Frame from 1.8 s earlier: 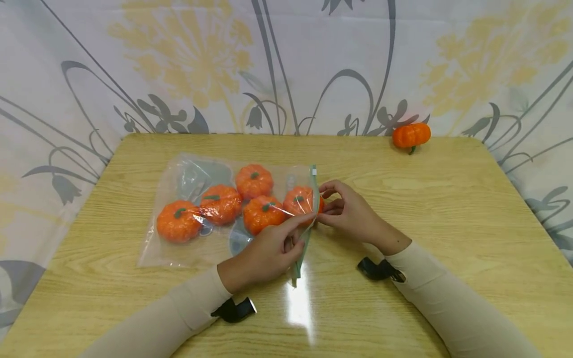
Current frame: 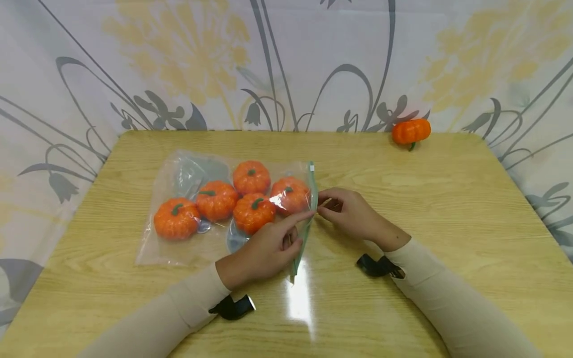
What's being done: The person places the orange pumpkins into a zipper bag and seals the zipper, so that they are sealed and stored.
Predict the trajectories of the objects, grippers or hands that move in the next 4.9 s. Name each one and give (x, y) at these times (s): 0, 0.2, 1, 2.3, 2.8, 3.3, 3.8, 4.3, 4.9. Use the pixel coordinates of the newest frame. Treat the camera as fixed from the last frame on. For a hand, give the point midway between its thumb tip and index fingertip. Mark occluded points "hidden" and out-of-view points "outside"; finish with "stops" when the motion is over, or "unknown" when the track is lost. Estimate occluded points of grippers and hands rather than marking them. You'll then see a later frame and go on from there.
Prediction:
small orange pumpkin: (411, 131) (411, 131) (411, 131) (411, 131) (406, 133) (407, 133) (410, 135) (416, 136) (412, 144)
right hand: (315, 205) (317, 202) (330, 194) (381, 161) (397, 143) (400, 136) (410, 136) (416, 137) (413, 143)

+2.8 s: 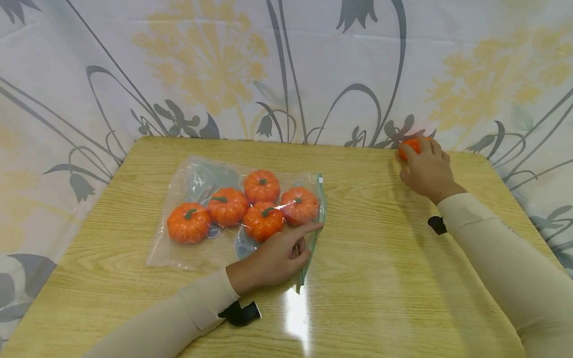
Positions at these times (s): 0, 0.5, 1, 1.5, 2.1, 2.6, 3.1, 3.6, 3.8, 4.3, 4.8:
small orange pumpkin: (414, 149) (414, 149) (418, 151) (423, 152) (420, 160) (389, 169) (354, 186) (343, 194) (342, 196) (343, 199) (340, 206)
right hand: (404, 158) (407, 151) (417, 152) (423, 153) (420, 159) (391, 168) (359, 185) (350, 189) (351, 191) stops

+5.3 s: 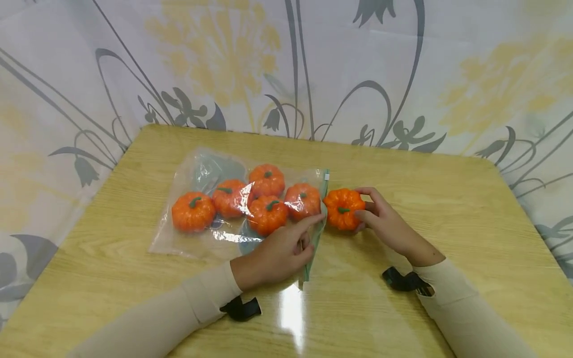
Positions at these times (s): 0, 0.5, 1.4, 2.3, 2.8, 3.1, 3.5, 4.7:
small orange pumpkin: (344, 210) (341, 216) (333, 221) (326, 226) (322, 225) (321, 226) (319, 224) (314, 221)
right hand: (353, 201) (350, 208) (341, 212) (333, 215) (331, 216) stops

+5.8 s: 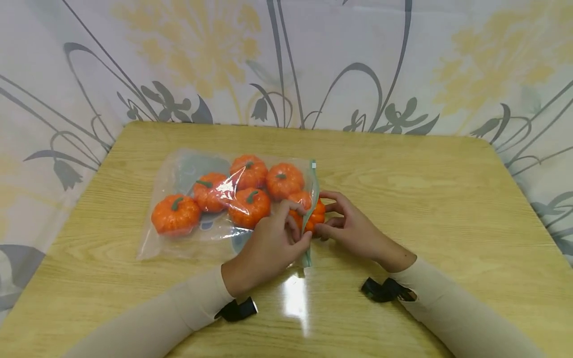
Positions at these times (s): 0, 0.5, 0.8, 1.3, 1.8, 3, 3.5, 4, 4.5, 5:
small orange pumpkin: (305, 212) (307, 212) (303, 212) (293, 208) (292, 209) (287, 209) (283, 209) (285, 214) stops
right hand: (317, 210) (318, 209) (316, 211) (310, 207) (311, 212) (312, 208) (311, 208) (324, 195) (322, 166) (311, 166)

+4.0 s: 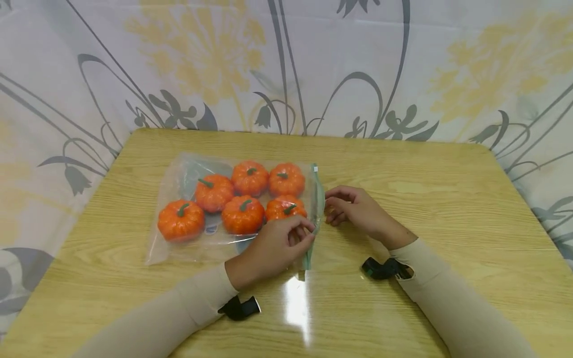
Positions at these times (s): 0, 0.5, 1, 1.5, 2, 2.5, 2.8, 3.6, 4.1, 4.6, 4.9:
left hand: (317, 236) (316, 235) (317, 236) (310, 209) (300, 164) (312, 165) (313, 169) (309, 170) (308, 170) (306, 169) (305, 166)
right hand: (326, 199) (324, 171) (313, 171) (316, 174) (313, 173) (312, 171) (310, 174) (310, 183) (309, 187) (308, 194) (309, 200)

